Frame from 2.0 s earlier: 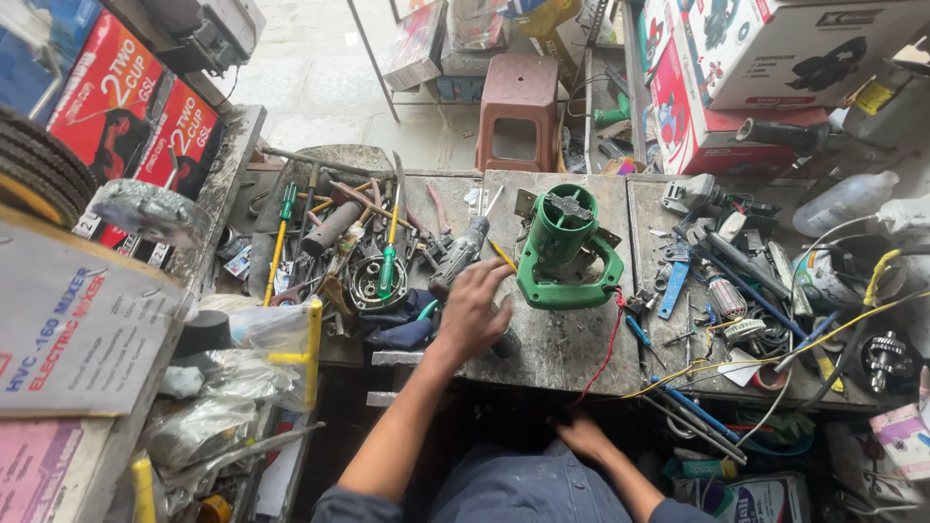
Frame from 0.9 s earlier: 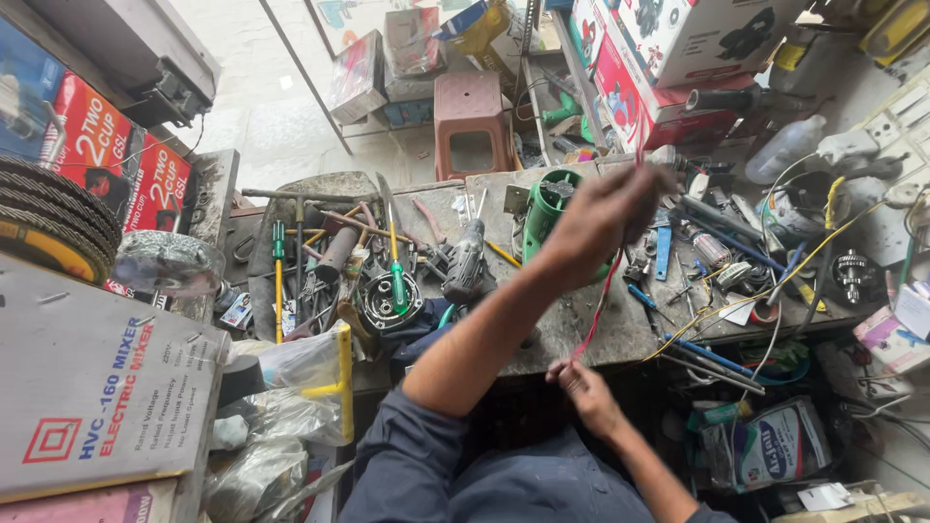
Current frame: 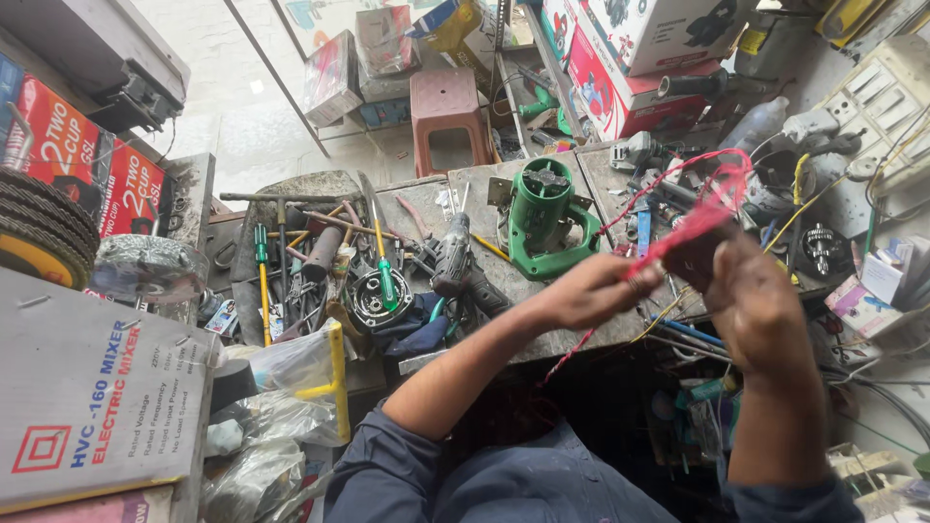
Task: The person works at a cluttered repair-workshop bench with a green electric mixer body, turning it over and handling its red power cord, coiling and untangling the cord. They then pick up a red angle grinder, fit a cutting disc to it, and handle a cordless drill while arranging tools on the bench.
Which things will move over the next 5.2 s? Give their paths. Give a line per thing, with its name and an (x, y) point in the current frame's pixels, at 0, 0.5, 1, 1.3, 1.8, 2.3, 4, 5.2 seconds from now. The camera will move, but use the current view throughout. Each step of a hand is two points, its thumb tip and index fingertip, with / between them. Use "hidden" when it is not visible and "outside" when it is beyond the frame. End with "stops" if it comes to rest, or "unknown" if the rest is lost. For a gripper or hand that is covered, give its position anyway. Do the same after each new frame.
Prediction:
red power cord: (697, 215) (671, 183) (609, 240) (657, 234) (667, 202) (635, 220) (593, 150) (611, 368)
left hand: (652, 280)/(633, 305) (647, 78)/(658, 143) (626, 254)/(609, 249) (678, 295)/(651, 293) (702, 44)/(691, 109) (638, 7)/(629, 56) outside (566, 409)/(561, 404)
right hand: (733, 251)/(699, 239) (540, 381)/(535, 381) (643, 302)/(630, 322) (716, 176)/(687, 192) (615, 352)/(600, 308) (658, 327)/(642, 346) (541, 305)/(553, 279) (869, 313)/(873, 324)

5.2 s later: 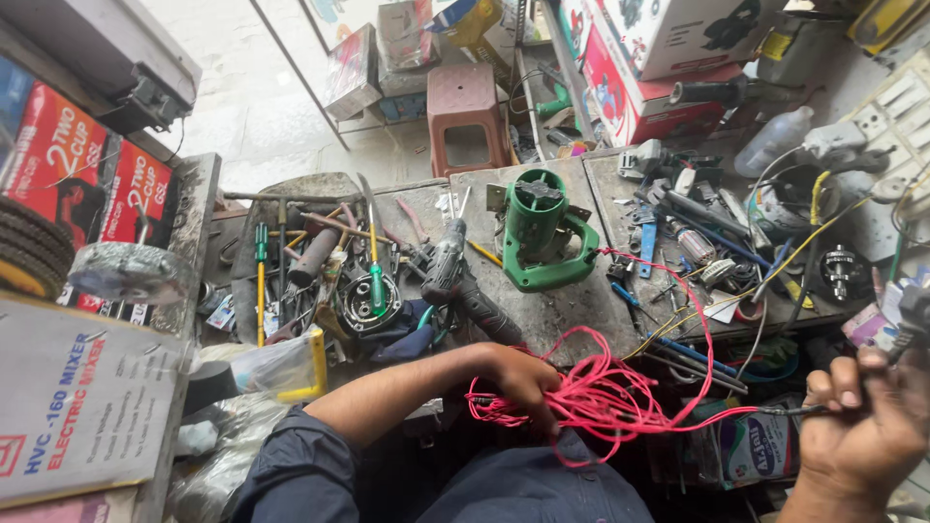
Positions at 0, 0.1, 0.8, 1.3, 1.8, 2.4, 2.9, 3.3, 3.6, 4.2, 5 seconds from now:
red power cord: (599, 395) (581, 384) (647, 352) (671, 292) (676, 293) (678, 293) (669, 297) (652, 304) (647, 308) (681, 302) (695, 303)
white plug adapter: (834, 139) (834, 139) (834, 139) (834, 139) (834, 143) (834, 147) (787, 162) (726, 187) (717, 189) (727, 191) (727, 191)
left hand: (550, 431)/(547, 424) (556, 416)/(545, 423) (538, 285)/(506, 252) (525, 258)/(513, 252) (518, 265)/(510, 256) (516, 266)/(511, 257) (516, 268)/(510, 261) stops
right hand: (882, 368)/(885, 381) (901, 362)/(899, 358) (895, 202)/(852, 220) (766, 126)/(774, 147) (814, 107)/(824, 146) (849, 122)/(838, 137) (801, 137)/(807, 140) (730, 164)/(740, 160) (728, 169)/(723, 171) (829, 131)/(803, 140) (857, 138)/(825, 144)

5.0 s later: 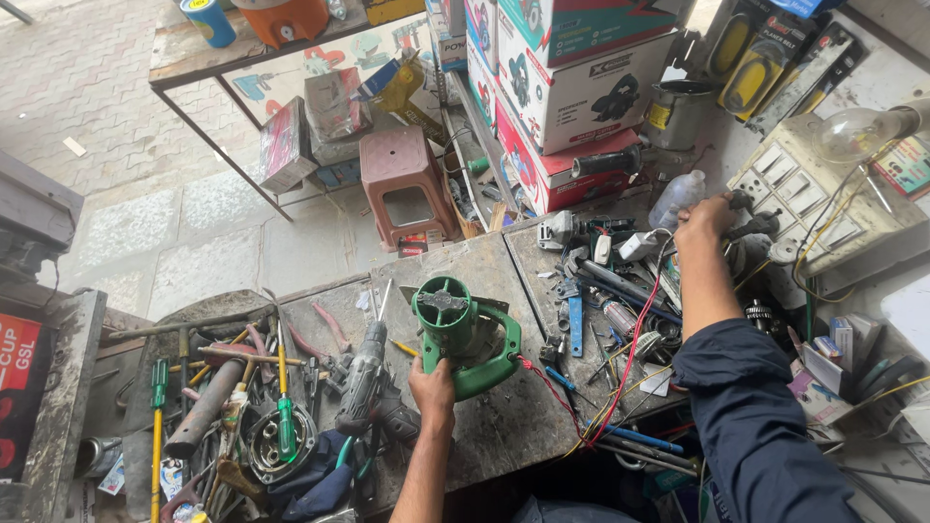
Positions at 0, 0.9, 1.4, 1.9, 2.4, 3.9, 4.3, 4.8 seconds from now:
green electric mixer body: (458, 336) (469, 323) (469, 326) (468, 331) (479, 336) (485, 341) stops
red power cord: (628, 363) (631, 344) stops
left hand: (445, 358)/(443, 351) (448, 353)/(453, 345) (423, 350)/(447, 339) (419, 350)/(443, 337) (427, 352)/(447, 347) (431, 356)/(451, 357) stops
right hand: (740, 183)/(713, 192) (490, 304)/(511, 252) (448, 336)/(466, 277) (441, 350)/(468, 279) (456, 350)/(487, 280) (460, 358)/(491, 286) stops

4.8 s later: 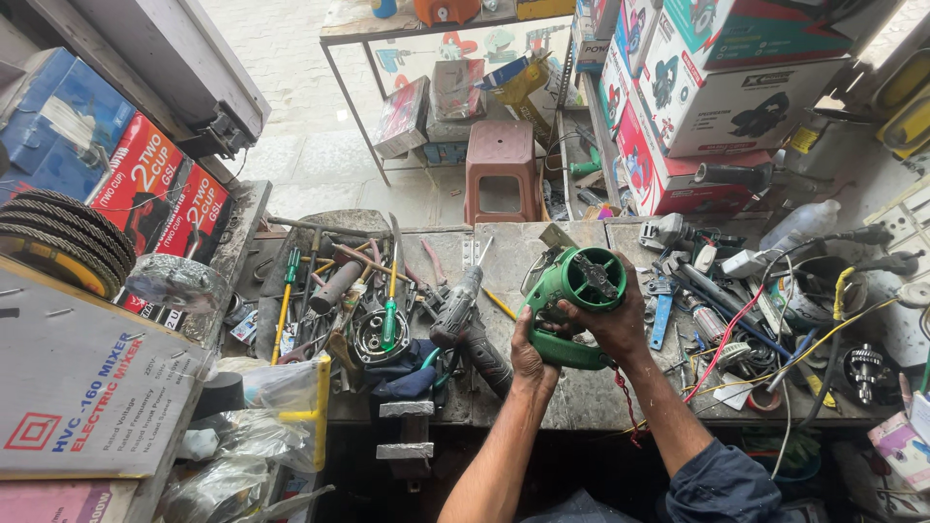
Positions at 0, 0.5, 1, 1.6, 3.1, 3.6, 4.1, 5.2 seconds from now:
left hand: (524, 308)/(542, 312) (525, 308)/(542, 311) (524, 309)/(542, 314) (525, 308)/(543, 312) (524, 310)/(541, 310) (525, 309)/(542, 311) (524, 309)/(543, 310) (542, 316)/(549, 315)

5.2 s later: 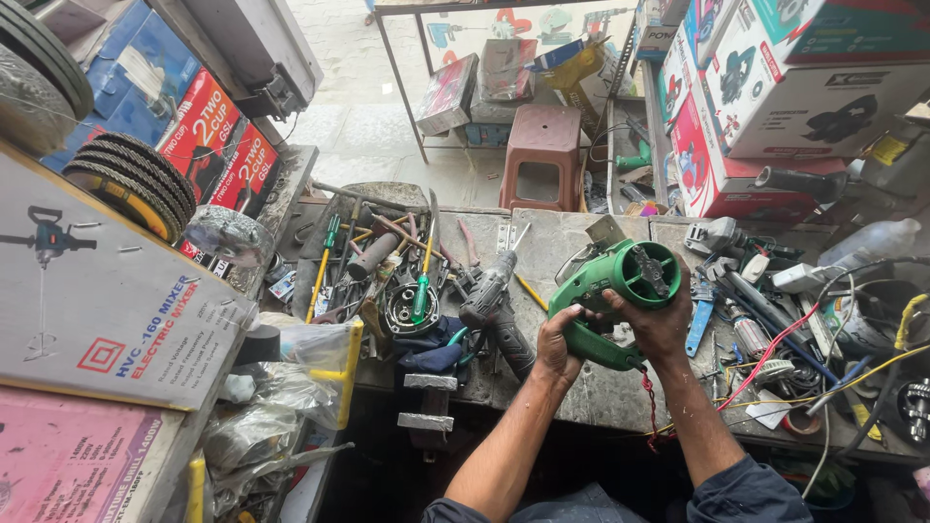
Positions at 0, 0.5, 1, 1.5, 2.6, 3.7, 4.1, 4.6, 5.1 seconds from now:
green electric mixer body: (618, 298) (621, 298) (622, 298) (600, 294) (585, 296) (601, 297) (603, 306) stops
red power cord: (759, 363) (759, 363) (759, 363) (759, 363) (759, 363) (759, 363) (769, 376) (768, 382) (771, 374)
left hand: (575, 309)/(582, 308) (579, 313)/(581, 307) (581, 317)/(580, 308) (567, 316)/(567, 310) (555, 316)/(557, 317) (596, 280)/(564, 236) (621, 267)/(600, 232) stops
right hand: (608, 296)/(652, 255) (615, 294)/(657, 254) (616, 290)/(652, 257) (590, 284)/(622, 246) (572, 290)/(610, 248) (708, 281)/(738, 256) (845, 256)/(882, 244) (880, 273)/(899, 264) (823, 256)/(823, 243)

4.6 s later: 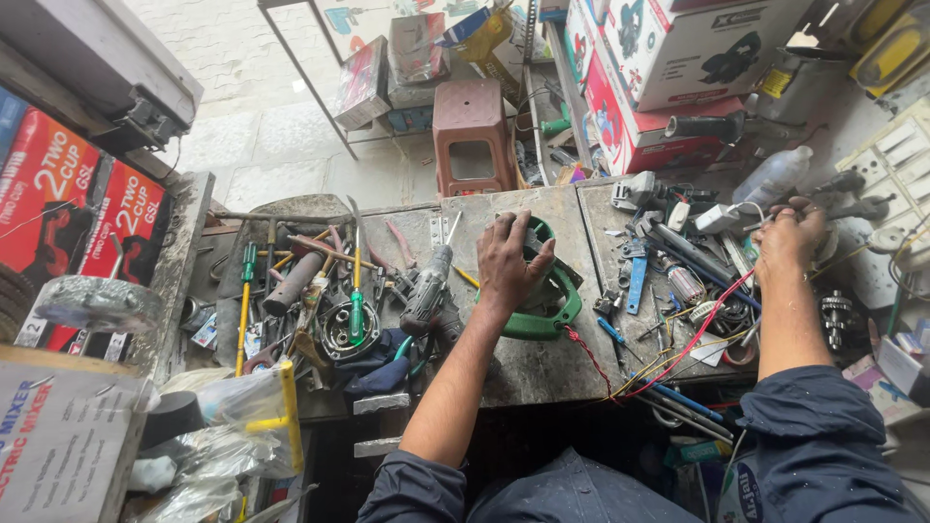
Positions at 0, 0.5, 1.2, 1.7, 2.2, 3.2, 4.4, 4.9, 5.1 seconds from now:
red power cord: (695, 334) (694, 328) (553, 376) (553, 408) (546, 414) (518, 385) (546, 384) (522, 356) (514, 318)
left hand: (552, 245)/(524, 210) (553, 246)/(526, 211) (586, 291)/(573, 253) (579, 365)/(577, 351) (582, 334)/(572, 324) (523, 268)/(546, 269) (603, 321)/(607, 315) (565, 284)/(562, 302) (527, 243)/(534, 264)
right hand: (781, 201)/(795, 189) (732, 193)/(730, 180) (631, 292)/(624, 275) (620, 339)/(614, 322) (583, 458)/(584, 417) (590, 397)/(591, 391) (565, 369)/(575, 363) (629, 323)/(623, 324) (615, 361)/(614, 351)

